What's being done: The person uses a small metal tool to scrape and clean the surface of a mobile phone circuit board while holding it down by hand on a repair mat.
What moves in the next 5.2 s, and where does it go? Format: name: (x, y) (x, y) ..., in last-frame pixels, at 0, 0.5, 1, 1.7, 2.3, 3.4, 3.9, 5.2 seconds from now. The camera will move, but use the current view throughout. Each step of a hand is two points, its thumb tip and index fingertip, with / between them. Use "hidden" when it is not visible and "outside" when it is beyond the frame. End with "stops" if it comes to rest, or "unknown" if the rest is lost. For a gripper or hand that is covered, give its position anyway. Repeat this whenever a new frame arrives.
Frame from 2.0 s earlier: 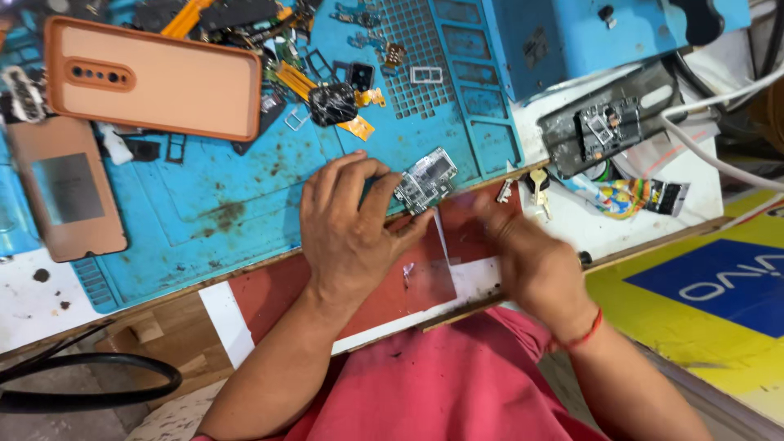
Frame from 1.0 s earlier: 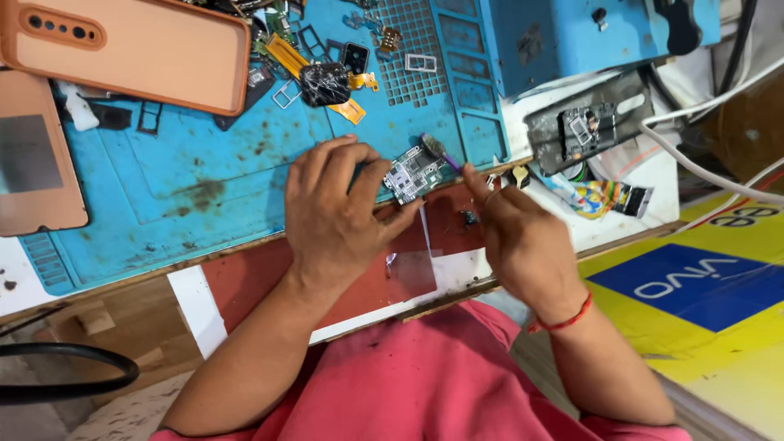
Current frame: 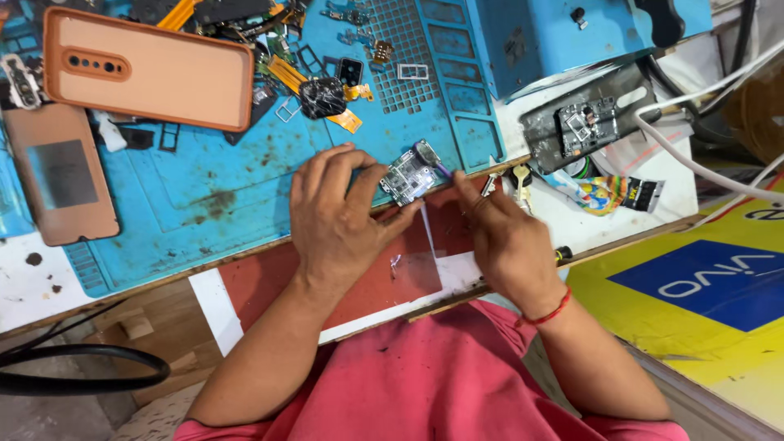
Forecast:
small phone circuit board: (412, 173) (407, 169) (405, 168) (404, 165) (407, 168) (396, 159) (412, 152) (406, 162)
purple and teal cleaning brush: (442, 169) (440, 174) (424, 182) (434, 164) (422, 193) (407, 186) (414, 180) (399, 197)
left hand: (411, 205)/(382, 172) (410, 205)/(382, 169) (408, 203)/(378, 163) (409, 202)/(375, 151) (408, 206)/(381, 168) (397, 200)/(367, 159) (402, 192)/(383, 144) (388, 204)/(378, 149)
right hand: (476, 226)/(451, 184) (476, 227)/(448, 182) (469, 219)/(438, 178) (483, 220)/(442, 174) (481, 233)/(444, 189) (466, 234)/(429, 184) (472, 229)/(436, 178) (451, 246)/(423, 194)

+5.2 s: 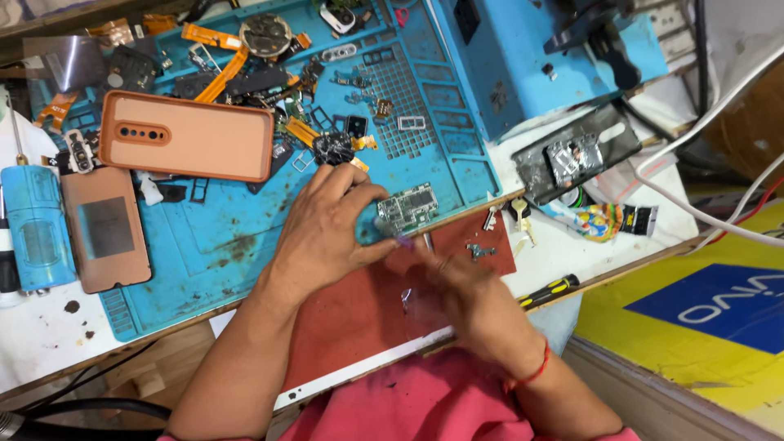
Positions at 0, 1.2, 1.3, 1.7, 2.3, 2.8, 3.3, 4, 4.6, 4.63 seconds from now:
purple and teal cleaning brush: (403, 240) (440, 198) (407, 226) (433, 206) (410, 218) (412, 220) (407, 223) (421, 190) (440, 196) (429, 211)
left hand: (393, 247)/(382, 197) (385, 230)/(384, 188) (384, 231)/(382, 190) (387, 232)/(380, 190) (392, 232)/(381, 182) (391, 232)/(383, 193) stops
right hand: (454, 284)/(425, 237) (463, 263)/(437, 212) (455, 272)/(425, 223) (462, 264)/(434, 216) (453, 263)/(431, 211) (468, 265)/(428, 219) (461, 279)/(428, 228) (449, 251)/(439, 209) (482, 257)/(450, 212) (477, 264)/(442, 219)

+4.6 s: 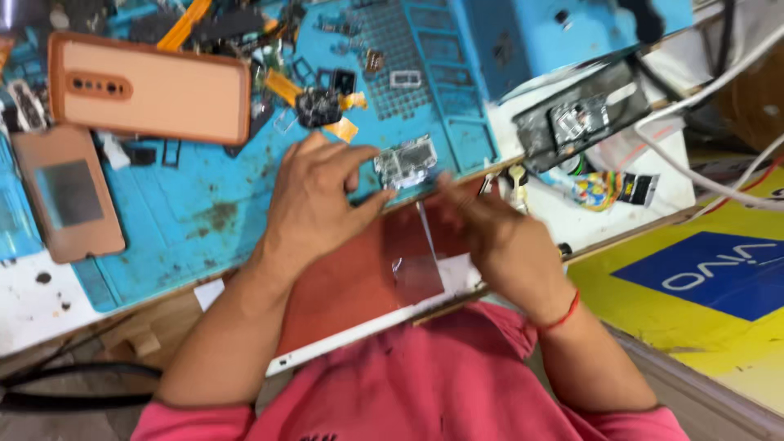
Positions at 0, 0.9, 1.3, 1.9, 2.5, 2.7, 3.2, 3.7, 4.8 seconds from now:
small phone circuit board: (407, 163) (413, 170) (413, 166) (416, 175) (416, 175) (416, 175) (411, 180) (412, 181) (418, 182)
purple and teal cleaning brush: (434, 179) (416, 194) (412, 193) (418, 188) (401, 242) (429, 272) (369, 210) (395, 217) (384, 206)
left hand: (390, 202)/(380, 161) (391, 202)/(382, 148) (392, 202)/(382, 147) (403, 212)/(383, 193) (396, 249)/(399, 242) (418, 276)/(422, 267) (355, 267)/(352, 228) (368, 273)/(368, 226) (374, 270)/(373, 229)
right hand: (482, 235)/(447, 187) (472, 224)/(433, 188) (461, 229)/(431, 184) (458, 248)/(433, 195) (424, 279)/(425, 221) (438, 241)/(432, 204) (437, 175)/(426, 149) (443, 177)/(424, 148) (447, 182)/(432, 151)

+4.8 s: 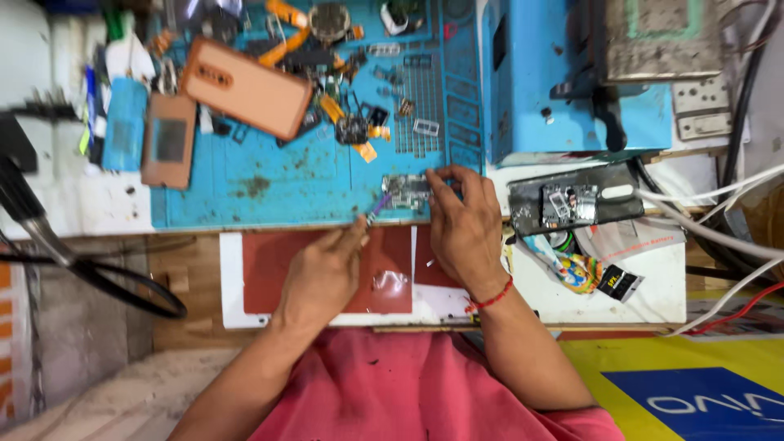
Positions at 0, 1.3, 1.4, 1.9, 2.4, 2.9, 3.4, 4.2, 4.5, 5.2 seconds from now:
purple and teal cleaning brush: (381, 205) (403, 221) (379, 197) (405, 203) (401, 195) (373, 190) (397, 185) (373, 202) (390, 198) (363, 197)
left hand: (357, 253)/(366, 219) (369, 253)/(372, 230) (361, 243)/(365, 221) (380, 237)/(386, 214) (377, 234)/(385, 210) (341, 213)/(354, 199) (350, 197)/(363, 187) (331, 213)/(349, 199) (347, 218)/(359, 202) (340, 236)/(340, 214)
right hand: (434, 199)/(427, 170) (435, 195)/(423, 169) (435, 200)/(421, 173) (452, 194)/(433, 164) (451, 190)/(438, 164) (442, 192)/(438, 175) (442, 192)/(439, 177) (438, 199)/(432, 174) (421, 205)/(419, 173) (413, 204)/(411, 173)

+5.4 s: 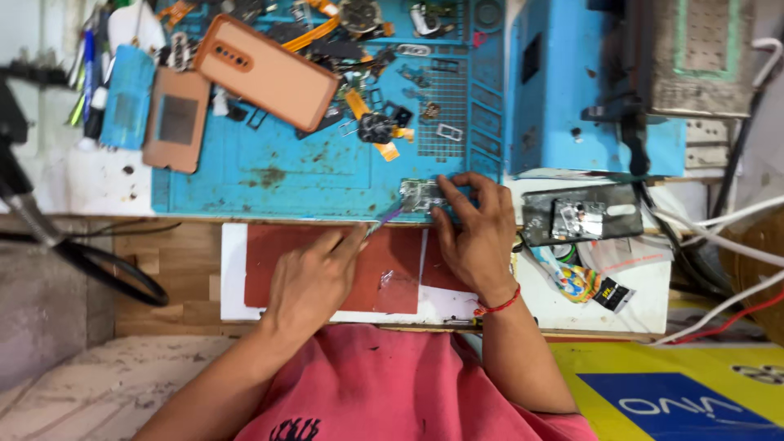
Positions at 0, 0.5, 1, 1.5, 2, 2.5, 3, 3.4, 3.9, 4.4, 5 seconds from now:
purple and teal cleaning brush: (390, 217) (397, 215) (387, 226) (398, 210) (395, 227) (390, 226) (402, 211) (394, 241) (384, 214) (388, 207) (397, 222)
left hand: (359, 248)/(363, 223) (361, 251)/(367, 225) (355, 257)/(364, 231) (362, 245)/(366, 220) (361, 260)/(363, 237) (362, 257)/(364, 234) (372, 252)/(369, 230) (362, 268)/(362, 246) (357, 249)/(356, 229) (359, 246)/(358, 228) (364, 253)/(366, 233)

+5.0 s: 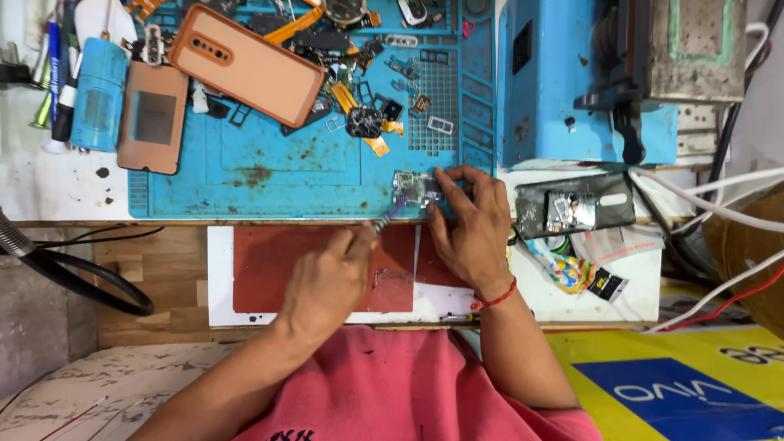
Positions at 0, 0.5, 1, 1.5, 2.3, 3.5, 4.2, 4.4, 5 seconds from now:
purple and teal cleaning brush: (393, 211) (387, 210) (386, 203) (391, 202) (400, 214) (406, 214) (449, 209) (438, 209) (435, 206)
left hand: (360, 243)/(362, 222) (359, 238)/(357, 216) (365, 242)/(364, 221) (364, 246)/(365, 224) (366, 242)/(367, 222) (369, 249)/(372, 229) (411, 223)/(412, 190) (412, 213)/(414, 170) (396, 226)/(391, 186)
right hand: (432, 206)/(438, 171) (433, 207)/(436, 170) (439, 208)/(438, 170) (438, 208)/(437, 170) (436, 209)/(436, 173) (440, 210)/(441, 172) (469, 260)/(456, 215) (458, 259)/(442, 212) (454, 257)/(438, 208)

